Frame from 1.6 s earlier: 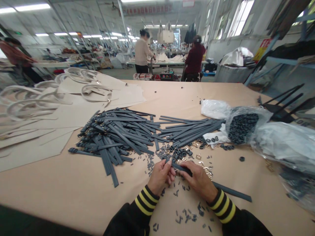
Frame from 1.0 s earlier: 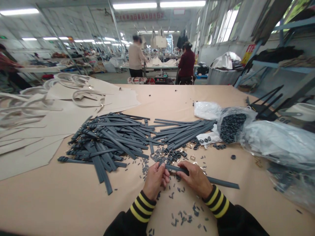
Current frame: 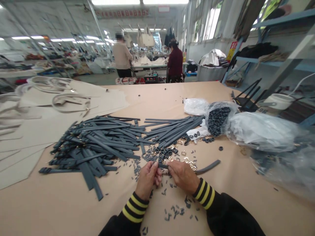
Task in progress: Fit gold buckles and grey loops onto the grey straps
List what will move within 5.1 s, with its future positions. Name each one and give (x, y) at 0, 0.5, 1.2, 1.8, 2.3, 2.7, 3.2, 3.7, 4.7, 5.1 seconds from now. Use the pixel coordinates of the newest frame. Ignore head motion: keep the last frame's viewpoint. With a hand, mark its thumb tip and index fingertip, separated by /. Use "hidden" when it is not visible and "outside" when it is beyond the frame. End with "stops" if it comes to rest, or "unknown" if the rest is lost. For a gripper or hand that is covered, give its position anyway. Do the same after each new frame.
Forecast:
grey strap: (196, 172) (195, 174) (198, 184) (193, 183) (197, 186) (197, 185) (201, 186) (199, 184) (198, 176) (199, 184)
gold buckle: hidden hidden hidden hidden hidden hidden hidden hidden (156, 153) (160, 161)
small grey loop: hidden hidden hidden (140, 159) (152, 164) (160, 166) (161, 171) (162, 173) hidden hidden
left hand: (158, 163)/(158, 169) (158, 164)/(158, 173) (166, 173)/(167, 176) (142, 163)/(144, 161) (153, 166)/(152, 168) (158, 166)/(156, 167) (164, 173)/(163, 168) (165, 173)/(164, 180) (157, 154)/(158, 157) (169, 168)/(166, 172)
right hand: (170, 168)/(167, 170) (168, 170)/(166, 170) (166, 173)/(166, 177) (173, 173)/(171, 174) (168, 172)/(169, 179) (169, 169)/(172, 177) (169, 173)/(173, 180) (167, 174)/(169, 178) (171, 167)/(173, 169) (167, 172)/(167, 181)

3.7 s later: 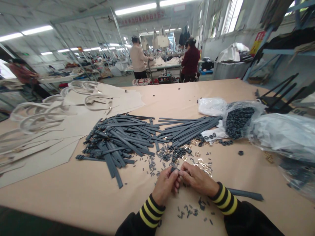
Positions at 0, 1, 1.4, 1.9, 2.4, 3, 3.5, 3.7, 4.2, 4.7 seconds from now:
grey strap: (216, 187) (214, 178) (215, 186) (215, 188) (214, 185) (213, 186) (213, 186) (210, 184) (207, 188) (208, 186)
gold buckle: hidden (171, 151) (174, 159) (180, 172) (178, 169) (172, 163) (173, 165) (179, 174) stops
left hand: (179, 171)/(178, 178) (172, 152)/(172, 155) (184, 166)/(181, 170) (182, 165)/(179, 173) (178, 163)/(177, 169) (173, 162)/(173, 167) (172, 162)/(170, 169) (179, 170)/(176, 174) (181, 171)/(180, 178) (180, 172)/(179, 174)
right hand: (181, 172)/(183, 176) (185, 166)/(187, 168) (182, 170)/(181, 179) (182, 171)/(183, 180) (181, 170)/(182, 172) (184, 169)/(182, 170) (186, 172)/(184, 174) (185, 175)/(184, 177) (184, 175)/(182, 172) (183, 174)/(182, 175)

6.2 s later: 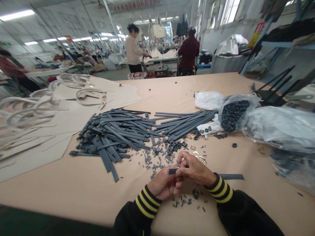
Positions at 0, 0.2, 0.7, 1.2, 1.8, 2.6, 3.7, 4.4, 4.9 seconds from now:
grey strap: (209, 176) (210, 175) (205, 178) (211, 177) (205, 168) (200, 159) (196, 152) (194, 149) (199, 155)
dark grey ring loop: (234, 145) (234, 145) (234, 145) (234, 145) (229, 144) (176, 157) (175, 160) (178, 159) (179, 158)
left hand: (179, 171)/(180, 173) (178, 170)/(177, 172) (174, 165)/(172, 169) (180, 163)/(176, 168) (179, 161)/(177, 167) (175, 157)/(174, 162) (174, 157)/(173, 162) (176, 159)/(179, 163) (175, 157)/(174, 164)
right hand: (175, 173)/(179, 164) (176, 175)/(179, 167) (177, 171)/(179, 173) (180, 168)/(181, 169) (231, 141)/(233, 145) (180, 157)/(179, 156) (179, 159)/(178, 159) (175, 159)/(174, 160) (183, 157)/(181, 155)

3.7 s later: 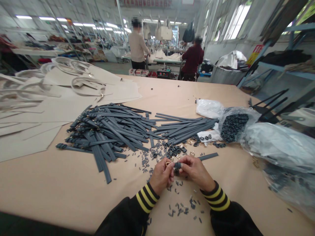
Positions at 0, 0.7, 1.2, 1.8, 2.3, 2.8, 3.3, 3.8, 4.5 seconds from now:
grey strap: (198, 159) (196, 156) (201, 163) (204, 178) (202, 178) (206, 181) (205, 181) (203, 182) (204, 178)
dark grey ring loop: (178, 167) (181, 165) (183, 165) (181, 171) (179, 172) (178, 175) hidden hidden (176, 173)
left hand: (175, 163)/(173, 168) (176, 165)/(179, 169) (176, 163)/(174, 169) (178, 168)/(177, 169) (177, 169)/(176, 170) (178, 173)/(179, 172) (180, 178)/(182, 175) (180, 186)/(177, 178) (175, 168)/(172, 170)
right hand: (179, 165)/(178, 165) (176, 165)/(175, 165) (184, 164)/(182, 161) (185, 173)/(187, 180) (182, 173)/(187, 178) (179, 175)/(186, 185) (178, 180)/(176, 187) (176, 183)/(183, 188) (180, 174)/(185, 180)

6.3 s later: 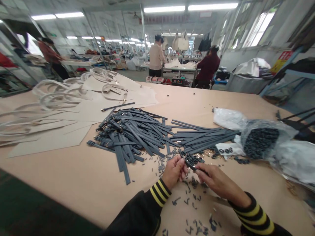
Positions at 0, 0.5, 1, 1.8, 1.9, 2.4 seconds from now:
grey strap: (219, 186) (223, 194) (229, 198) (226, 198) (226, 198) (235, 202)
small grey loop: (185, 161) (186, 167) (193, 173) (194, 175) (194, 175) hidden
left hand: (185, 159)/(184, 166) (188, 162)/(185, 168) (191, 170)/(192, 171) (183, 164)/(183, 164) (185, 165)/(184, 168) (188, 172)/(189, 174)
right hand: (197, 171)/(199, 179) (195, 174)/(195, 175) (196, 174)/(196, 175) (196, 175)/(195, 177) (196, 175)/(194, 177) (195, 177)/(196, 183)

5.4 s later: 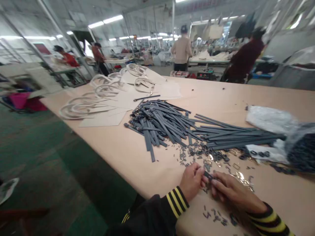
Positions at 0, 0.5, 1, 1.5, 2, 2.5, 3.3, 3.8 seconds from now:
grey strap: (249, 205) (260, 207) (261, 199) (263, 202) (263, 205) (264, 205) (266, 209) (262, 207)
gold buckle: hidden hidden (212, 156) (217, 162) (215, 165) (215, 164) (214, 164) (209, 160)
left hand: (204, 167)/(205, 174) (205, 167)/(204, 172) (212, 162)/(211, 163) (216, 162)/(215, 163) (219, 164)/(215, 168) (218, 165)/(212, 163) (216, 163)/(213, 168) (211, 158)/(207, 162)
right hand: (212, 181)/(214, 190) (218, 172)/(222, 183) (229, 162)/(228, 171) (223, 166)/(223, 169) (217, 168)/(218, 170) (218, 168)/(220, 174) (220, 167)/(219, 169) (222, 170)/(220, 173)

